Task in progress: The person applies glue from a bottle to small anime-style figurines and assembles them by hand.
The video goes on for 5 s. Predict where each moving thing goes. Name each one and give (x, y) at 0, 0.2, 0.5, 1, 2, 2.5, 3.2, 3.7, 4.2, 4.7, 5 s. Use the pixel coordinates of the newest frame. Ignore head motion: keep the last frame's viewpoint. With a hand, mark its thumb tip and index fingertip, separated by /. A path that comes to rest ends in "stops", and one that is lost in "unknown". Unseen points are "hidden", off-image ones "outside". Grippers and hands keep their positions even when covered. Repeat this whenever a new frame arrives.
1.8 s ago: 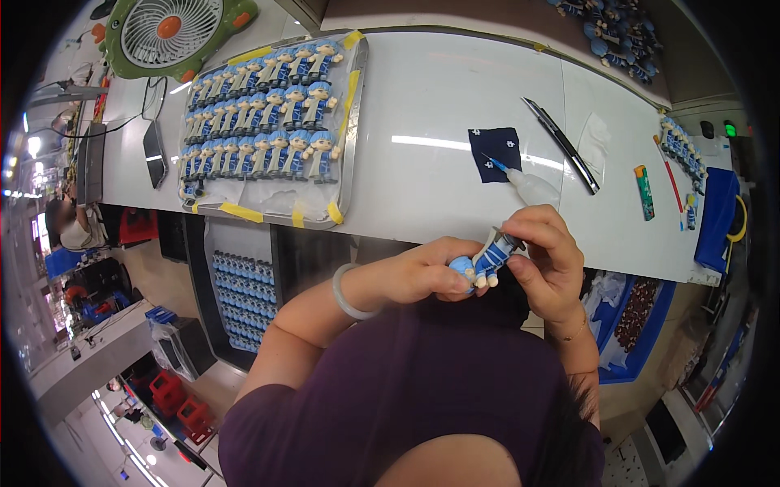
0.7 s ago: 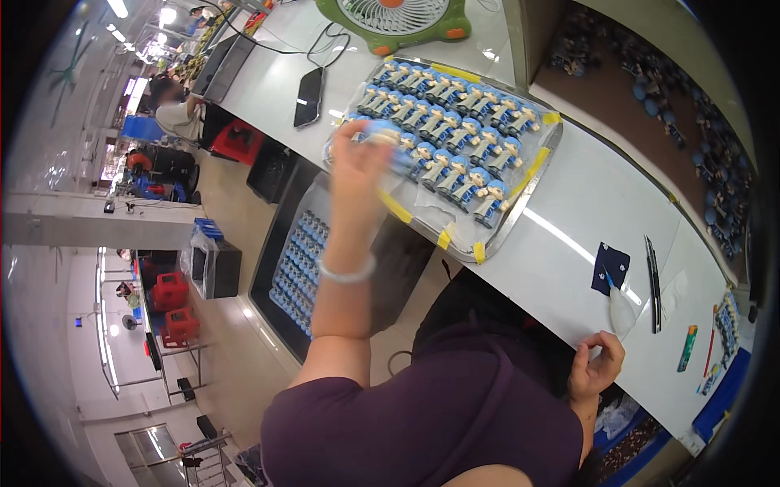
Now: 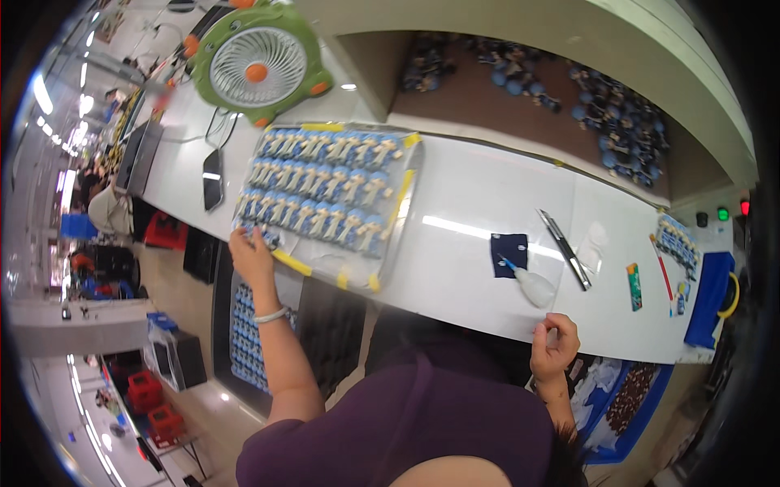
blue-haired figurine: hidden hidden hidden hidden (503, 319) (499, 334) (490, 362) (463, 347) (470, 367) (472, 372) (474, 372)
glue bottle with blue nozzle: (533, 286) (533, 286) (533, 286) (533, 286) (533, 286) (533, 286) (533, 286) (535, 286) (548, 361) stops
left hand: (258, 229)/(244, 232) (273, 202)/(259, 196) (488, 79)/(496, 67) (513, 46)/(516, 34) (502, 355)/(510, 290) (487, 386)/(514, 300) (498, 380)/(511, 334) (472, 364)/(482, 319) (479, 368)/(488, 340) stops
right hand: (541, 328)/(550, 319) (548, 324)/(557, 317) (542, 322)/(550, 319) (539, 324)/(547, 322) (496, 350)/(513, 333) (497, 359)/(506, 340) (487, 372)/(492, 353) (529, 296)/(543, 270) (533, 355)/(548, 340) (546, 361)/(545, 353) (543, 360)/(544, 355)

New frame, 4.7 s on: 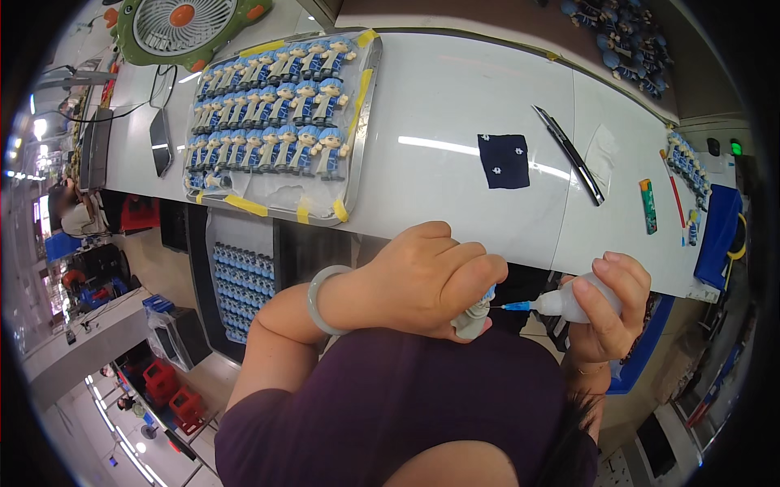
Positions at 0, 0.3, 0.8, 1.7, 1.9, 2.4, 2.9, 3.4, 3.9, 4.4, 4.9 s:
blue-haired figurine: (474, 314) (477, 314) (476, 317) (469, 284) (469, 280) (470, 281) (482, 283) (486, 271) (492, 264) stops
glue bottle with blue nozzle: (575, 301) (575, 302) (572, 304) (570, 217) (564, 211) (563, 216) (539, 237) (515, 225) (521, 223) stops
green lighter: (648, 207) (648, 207) (648, 207) (648, 207) (648, 207) (648, 207) (648, 207) (646, 202) (563, 179) (537, 164) (533, 165)
left hand: (482, 310)/(492, 276) (480, 311)/(491, 275) (476, 314)/(487, 278) (480, 306)/(485, 254) (481, 302)/(485, 251) (479, 305)/(487, 256) (486, 320)/(504, 276) (491, 303)/(502, 272) (497, 292)/(505, 268) stops
right hand: (566, 294)/(569, 286) (562, 293)/(568, 289) (561, 294)/(561, 293) (554, 224)/(565, 202) (548, 217)/(559, 196) (545, 220)/(557, 198) (522, 244)/(524, 215) (643, 209)/(652, 195) (549, 166)/(547, 179) (548, 152)/(541, 170) (546, 154)/(539, 172)

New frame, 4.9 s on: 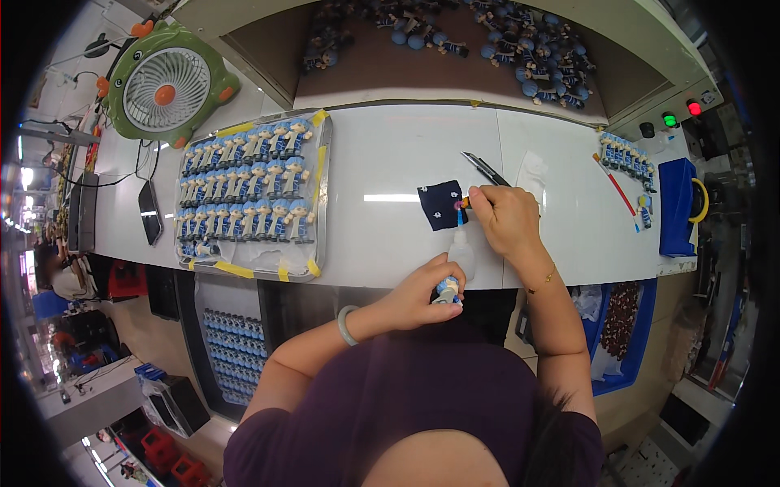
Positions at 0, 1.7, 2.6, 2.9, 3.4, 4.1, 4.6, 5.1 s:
blue-haired figurine: (447, 291) (430, 250) (432, 281) (446, 271) (461, 280) (420, 267) (432, 276) (430, 278)
glue bottle with blue nozzle: (462, 253) (491, 232) (478, 217) (478, 217) (478, 217) (481, 217) (496, 235) (500, 284)
green lighter: (466, 203) (579, 208) stops
small navy cloth: (441, 205) (444, 202) (441, 178) stops
left hand: (456, 312)/(459, 292) (450, 277)/(434, 242) (454, 314)/(447, 241) (455, 308)/(451, 233) (438, 307)/(444, 265) (429, 305)/(427, 273) (438, 312)/(430, 268) (439, 318)/(433, 275)
right hand: (473, 191)/(473, 207) (495, 236)/(493, 219) (483, 248)/(486, 225) (448, 301)/(438, 287) (469, 297)/(475, 281) (490, 227)/(505, 203) (500, 247)/(497, 216) (492, 289)/(497, 267)

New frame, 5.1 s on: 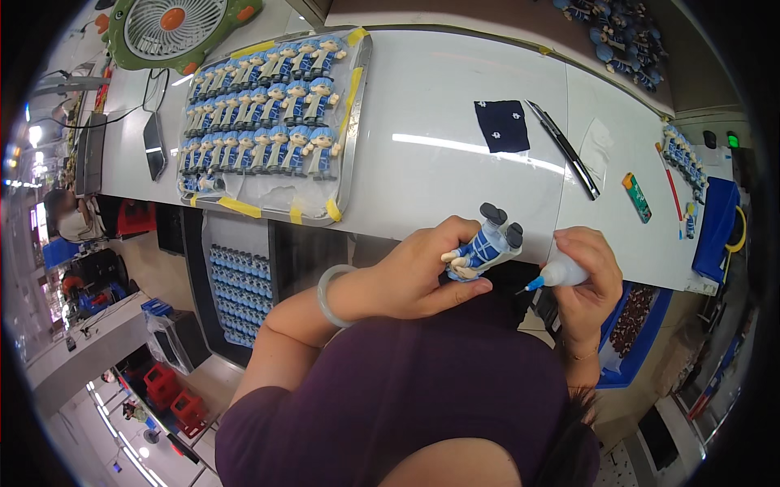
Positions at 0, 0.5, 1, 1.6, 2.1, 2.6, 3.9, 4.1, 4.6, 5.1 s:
blue-haired figurine: (483, 246) (469, 251) (477, 241) (482, 254) (484, 255) (485, 255) (465, 232) (467, 233) (480, 234) (477, 241)
left hand: (484, 296)/(488, 243) (453, 282)/(470, 248) (460, 284)/(479, 244) (462, 291)/(484, 252) (461, 291)/(485, 252) (463, 291)/(482, 252) (495, 278)/(486, 227) (492, 280)/(484, 244) (486, 265)/(478, 216) (484, 281)/(492, 242)
right hand: (545, 269)/(559, 247) (543, 261)/(557, 240) (547, 260)/(559, 243) (555, 269)/(558, 251) (560, 270)/(554, 254) (562, 269)/(557, 254) (540, 271)/(552, 242) (537, 271)/(548, 244) (546, 269)/(560, 246) (549, 271)/(564, 247)

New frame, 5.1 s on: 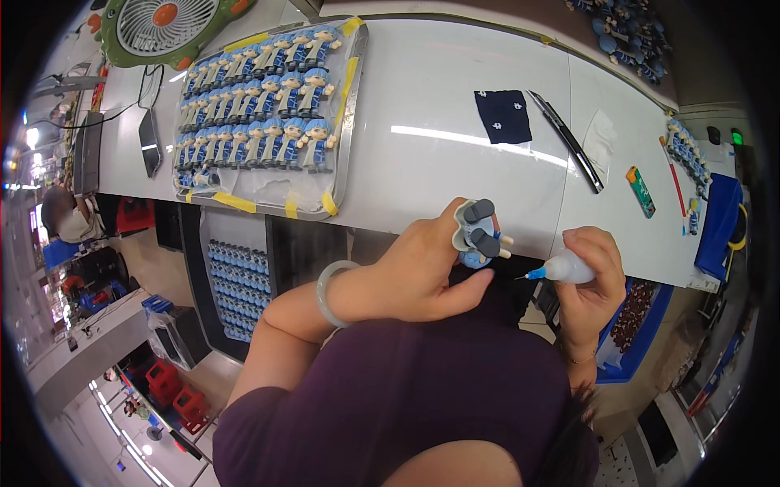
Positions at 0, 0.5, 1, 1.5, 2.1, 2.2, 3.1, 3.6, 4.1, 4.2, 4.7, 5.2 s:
blue-haired figurine: (478, 235) (485, 242) (484, 243) (479, 245) (468, 237) (468, 238) (470, 242) (471, 241) (460, 221) (461, 223) (489, 229) (498, 248)
glue bottle with blue nozzle: (568, 268) (569, 272) (570, 272) (569, 274) (570, 280) (569, 281) (569, 283) (570, 283) (585, 234) (577, 219) (577, 212) (574, 278)
left hand: (485, 277)/(493, 237) (472, 275)/(483, 245) (473, 275)/(476, 232) (469, 282)/(475, 251) (478, 292)/(486, 257) (478, 293)/(487, 259) (475, 295)/(485, 265) (472, 294)/(487, 264) (472, 276)/(477, 252) (472, 276)/(477, 255) (475, 268)/(492, 219) (480, 259)/(470, 218)
right hand: (552, 266)/(567, 242) (560, 264)/(575, 248) (569, 264)/(579, 251) (571, 265)/(578, 251) (570, 272)/(578, 260) (569, 271)/(577, 259) (573, 281)/(573, 264) (578, 286)/(575, 265) (562, 239)/(578, 217) (554, 225)/(568, 204) (553, 217)/(572, 193) (515, 285)/(562, 259)

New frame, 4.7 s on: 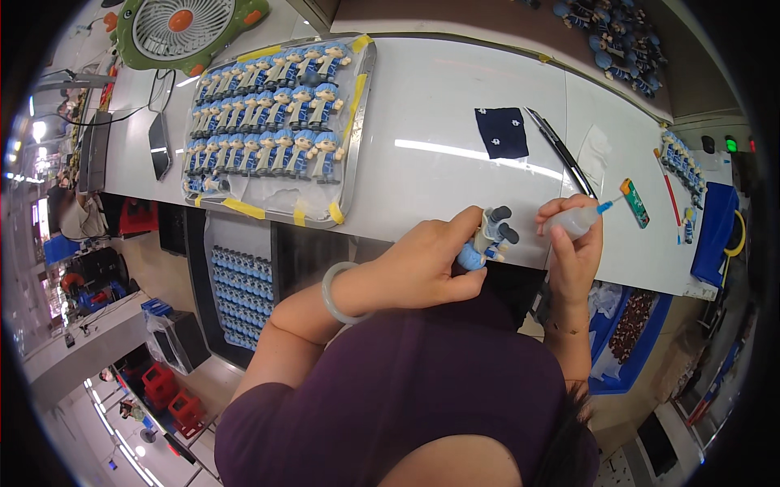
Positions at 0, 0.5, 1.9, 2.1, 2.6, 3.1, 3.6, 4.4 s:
blue-haired figurine: (486, 239) (494, 256) (233, 186) (228, 185) (233, 186) (238, 186) stops
blue-haired figurine: hidden hidden hidden hidden hidden hidden (517, 221) (488, 262)
glue bottle with blue nozzle: (570, 223) (566, 283) (571, 233) (556, 226) (550, 225) (548, 230) (568, 258) (564, 256)
left hand: (473, 275)/(489, 229) (478, 267)/(468, 228) (261, 191)/(231, 179) (263, 188)/(229, 165) outside outside (496, 217)/(502, 191) (480, 297)/(492, 249)
right hand: (548, 228)/(566, 205) (510, 291)/(554, 266) (540, 231)/(560, 222) (530, 229)/(545, 220) (526, 227)/(540, 218) (526, 232)/(536, 218) (530, 262)/(552, 240) (541, 284)/(548, 248)

